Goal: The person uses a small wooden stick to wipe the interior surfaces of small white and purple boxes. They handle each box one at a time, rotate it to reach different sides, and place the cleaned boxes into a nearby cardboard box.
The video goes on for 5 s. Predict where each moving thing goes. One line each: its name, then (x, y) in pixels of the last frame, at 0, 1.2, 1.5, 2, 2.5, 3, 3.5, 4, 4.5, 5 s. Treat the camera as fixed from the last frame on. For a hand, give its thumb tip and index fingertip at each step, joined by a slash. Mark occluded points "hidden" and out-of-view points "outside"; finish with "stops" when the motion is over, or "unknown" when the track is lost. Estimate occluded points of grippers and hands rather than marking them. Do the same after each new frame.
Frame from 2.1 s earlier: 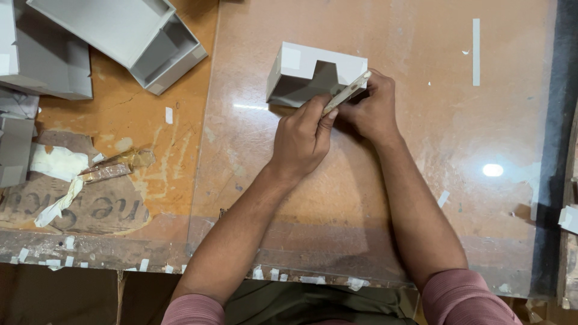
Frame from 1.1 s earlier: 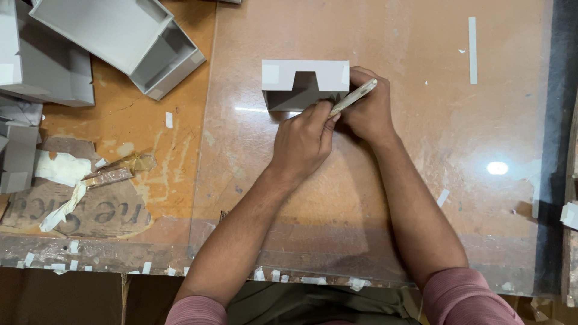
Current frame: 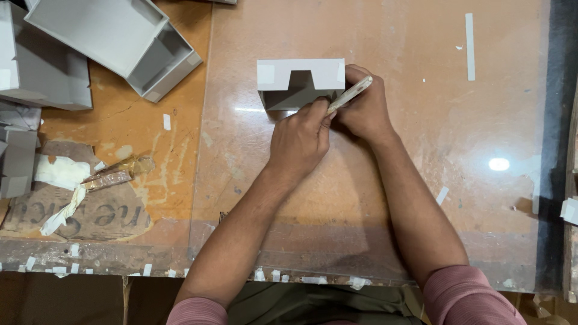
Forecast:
flat wooden stick: (346, 97) (344, 96) (301, 86) (245, 79) (253, 80) (258, 82) (267, 82) (274, 81) (281, 81) (287, 78)
white notched cardboard box: (301, 85) (300, 80) (303, 80) (305, 83) (307, 84) (311, 81) (311, 78) stops
left hand: (331, 114)/(325, 114) (325, 117)/(321, 110) (304, 99)/(302, 92) (259, 90)/(270, 94) (267, 90)/(266, 85) (274, 97)/(268, 79) (278, 97)/(267, 75) (284, 97)/(267, 74) (287, 96)/(264, 69) (291, 95)/(263, 64)

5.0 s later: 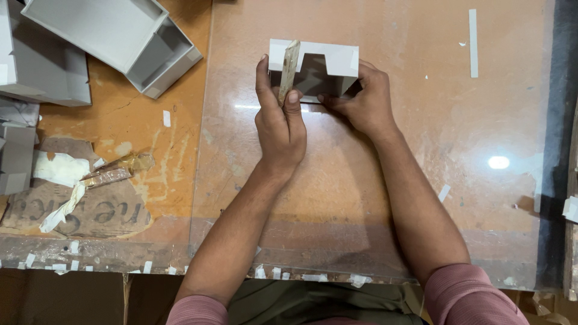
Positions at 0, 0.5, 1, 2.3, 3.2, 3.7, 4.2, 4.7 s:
flat wooden stick: (287, 75) (288, 75) (293, 76) (297, 76) (314, 87) (316, 89) (321, 92) (323, 92)
left hand: (291, 92)/(263, 61) (291, 91)/(260, 60) (293, 91)/(259, 60) (301, 91)/(249, 65) (317, 97)/(255, 67) (318, 98)/(254, 70) (324, 102)/(257, 77) (326, 103)/(260, 78)

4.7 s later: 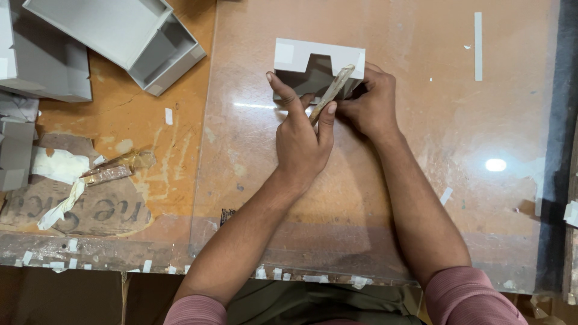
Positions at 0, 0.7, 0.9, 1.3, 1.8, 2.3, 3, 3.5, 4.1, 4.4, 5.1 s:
flat wooden stick: (331, 95) (338, 96) (345, 99) (358, 139) (363, 168) (352, 113) (395, 217) (393, 290) (367, 228) (375, 246) (381, 291)
white notched cardboard box: (319, 72) (315, 72) (314, 75) (305, 71) (189, 100) stops
purple printed box: hidden hidden (454, 140) (454, 140) (454, 140) (447, 163) (396, 249) (368, 237) (372, 257) (377, 249) (346, 224)
left hand: (333, 106)/(268, 80) (339, 110)/(286, 76) (341, 112)/(299, 73) (357, 132)/(342, 108) (357, 149)/(348, 134) (339, 128)/(347, 100) (365, 237)/(406, 208) (359, 291)/(411, 276) (348, 243)/(372, 213) (348, 258)/(375, 230) (356, 299)/(388, 275)
right hand: (329, 100)/(335, 77) (330, 96)/(334, 78) (329, 98)/(334, 76) (321, 95)/(331, 71) (316, 109)/(313, 89) (411, 194)/(422, 189) (409, 279)/(388, 249) (377, 267)/(362, 253) (383, 275)/(366, 253) (392, 271)/(372, 247) (360, 261)/(349, 242)

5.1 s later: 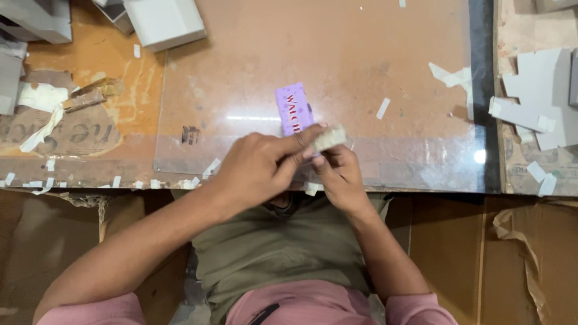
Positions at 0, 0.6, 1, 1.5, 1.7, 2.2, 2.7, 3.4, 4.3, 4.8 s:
flat wooden stick: (321, 143) (326, 144) (274, 35) (337, 142) (328, 119) (333, 143) (327, 144) (284, 78) (325, 103) (344, 71)
purple printed box: (297, 119) (300, 117) (312, 114) (323, 117) (327, 118) (324, 111) (315, 124) (337, 103) (338, 112) (342, 114)
left hand: (302, 154)/(323, 126) (297, 153)/(324, 126) (274, 59)/(289, 19) (302, 151)/(336, 124) (308, 136)/(327, 99) (307, 144)/(341, 118) (294, 156)/(323, 129) (270, 90)/(272, 82) (297, 114)/(314, 101) (337, 77)/(349, 75)
right hand: (316, 158)/(308, 152) (322, 156)/(313, 151) (338, 136)/(327, 118) (333, 157)/(324, 150) (335, 154)/(325, 153) (325, 155)/(320, 145) (316, 169)/(314, 155) (339, 155)/(333, 142) (338, 149)/(340, 126) (312, 155)/(406, 124)

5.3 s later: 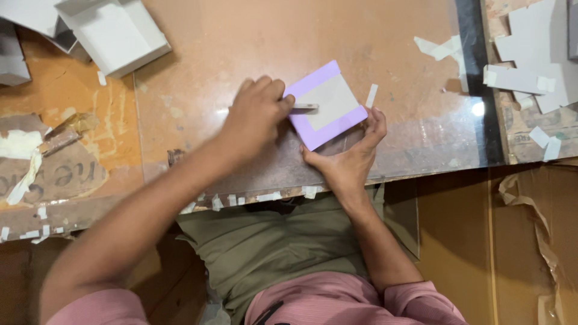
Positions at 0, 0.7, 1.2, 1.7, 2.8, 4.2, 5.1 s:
flat wooden stick: (289, 107) (311, 102) (276, 145) (232, 94) (190, 157) (170, 153) (260, 122)
purple printed box: (325, 106) (308, 109) (310, 107) (273, 118) (299, 112) (245, 102) (284, 117)
left hand: (277, 120)/(291, 105) (328, 122)/(331, 113) (262, 161)/(276, 143) (216, 115)/(226, 90) (202, 164)/(203, 146) (182, 151)/(172, 134) (259, 134)/(266, 108)
right hand: (305, 148)/(374, 110) (302, 156)/(369, 102) (303, 154)/(355, 101) (287, 164)/(292, 140) (319, 149)/(308, 142) (245, 134)/(246, 123) (296, 154)/(290, 138)

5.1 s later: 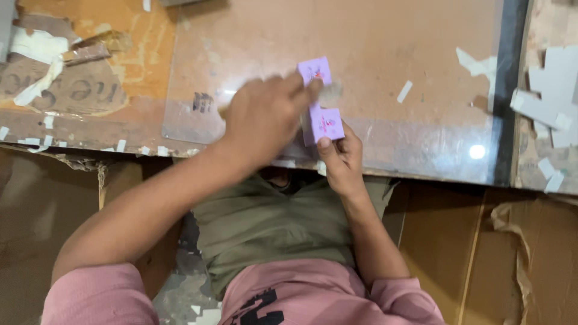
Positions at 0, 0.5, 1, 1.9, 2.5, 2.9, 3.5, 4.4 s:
flat wooden stick: (303, 97) (279, 131) (289, 127) (308, 70) (286, 67) (296, 61) (303, 58) (341, 127)
purple printed box: (320, 101) outside hidden hidden hidden hidden hidden hidden
purple printed box: hidden hidden hidden outside outside (352, 96) (343, 116) (327, 106)
left hand: (297, 109)/(312, 85) (278, 129)/(282, 117) (288, 127)/(291, 117) (325, 82)/(313, 45) (301, 69)/(290, 42) (299, 70)/(299, 49) (304, 96)/(311, 58) (320, 130)/(340, 109)
right hand: (323, 139)/(318, 123) (551, 230)/(577, 229) outside (406, 153)/(426, 137) (398, 5)/outside (377, 84)/(376, 85) (383, 121)/(374, 111) (327, 135)/(324, 134)

